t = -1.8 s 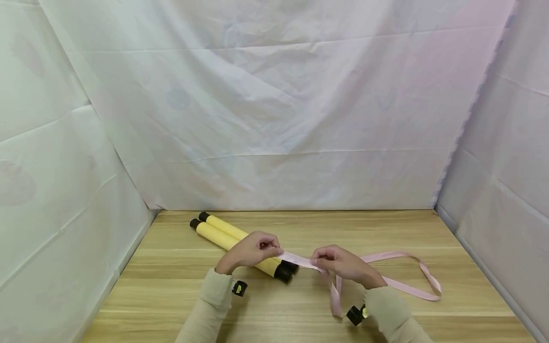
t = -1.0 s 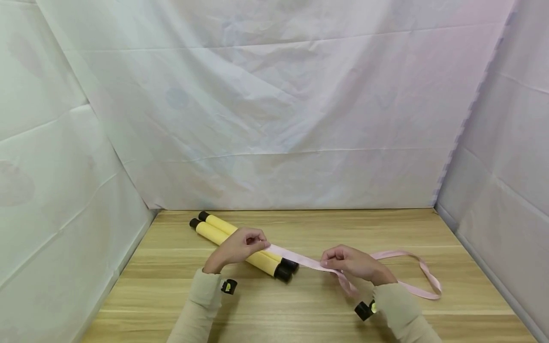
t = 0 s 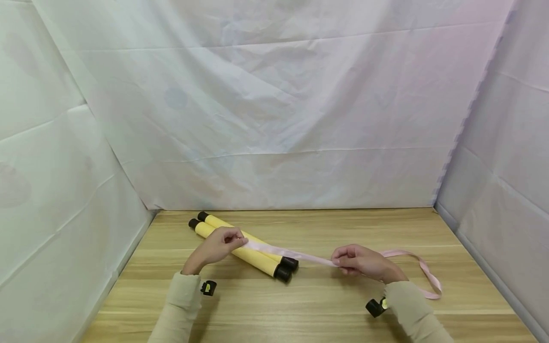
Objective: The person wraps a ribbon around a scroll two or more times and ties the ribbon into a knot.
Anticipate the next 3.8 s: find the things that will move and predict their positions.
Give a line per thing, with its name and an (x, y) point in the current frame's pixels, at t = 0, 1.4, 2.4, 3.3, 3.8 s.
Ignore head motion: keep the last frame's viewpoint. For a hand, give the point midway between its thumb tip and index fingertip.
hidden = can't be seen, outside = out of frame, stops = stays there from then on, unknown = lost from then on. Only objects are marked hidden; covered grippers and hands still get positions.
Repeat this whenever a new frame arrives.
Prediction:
pink satin ribbon: (333, 263) (340, 260) (326, 257) (315, 257) (307, 257)
left hand: (243, 247) (218, 247) (206, 252) (193, 255) (185, 258)
right hand: (336, 267) (367, 273) (375, 267) (405, 265) (422, 264)

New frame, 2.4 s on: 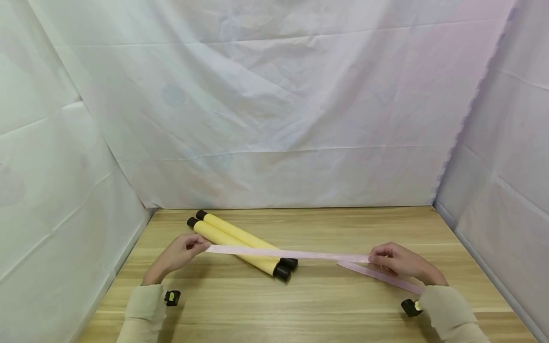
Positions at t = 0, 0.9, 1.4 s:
pink satin ribbon: (326, 256) (314, 256) (307, 256)
left hand: (204, 251) (191, 254) (183, 258)
right hand: (375, 266) (404, 263) (422, 263)

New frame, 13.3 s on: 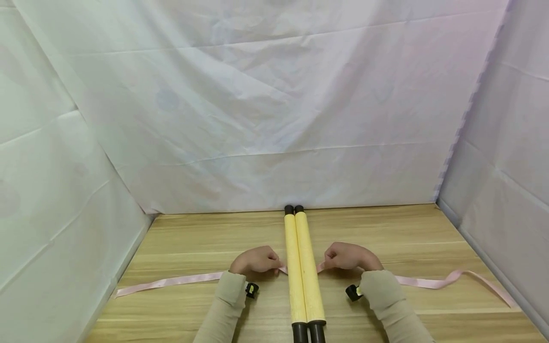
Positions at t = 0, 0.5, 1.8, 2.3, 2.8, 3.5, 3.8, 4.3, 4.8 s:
pink satin ribbon: (319, 269) (319, 265) (319, 266) (291, 252) (296, 250) (299, 242) stops
left hand: (279, 271) (278, 268) (287, 260) (292, 254) (299, 249) (300, 240) (300, 243) stops
right hand: (329, 268) (329, 266) (332, 271) (318, 260) (310, 256) (306, 259) (306, 257) (307, 254) (307, 252)

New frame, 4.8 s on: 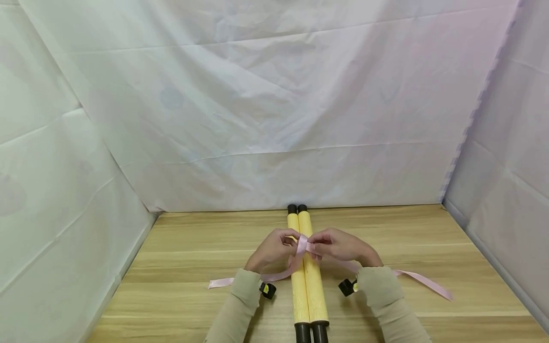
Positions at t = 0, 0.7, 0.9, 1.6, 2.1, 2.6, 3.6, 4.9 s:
left hand: (303, 247) (302, 245) (302, 246) (301, 244) (297, 238) (295, 244) (298, 243) (299, 263)
right hand: (311, 252) (307, 243) (306, 244) (305, 237) (309, 235) stops

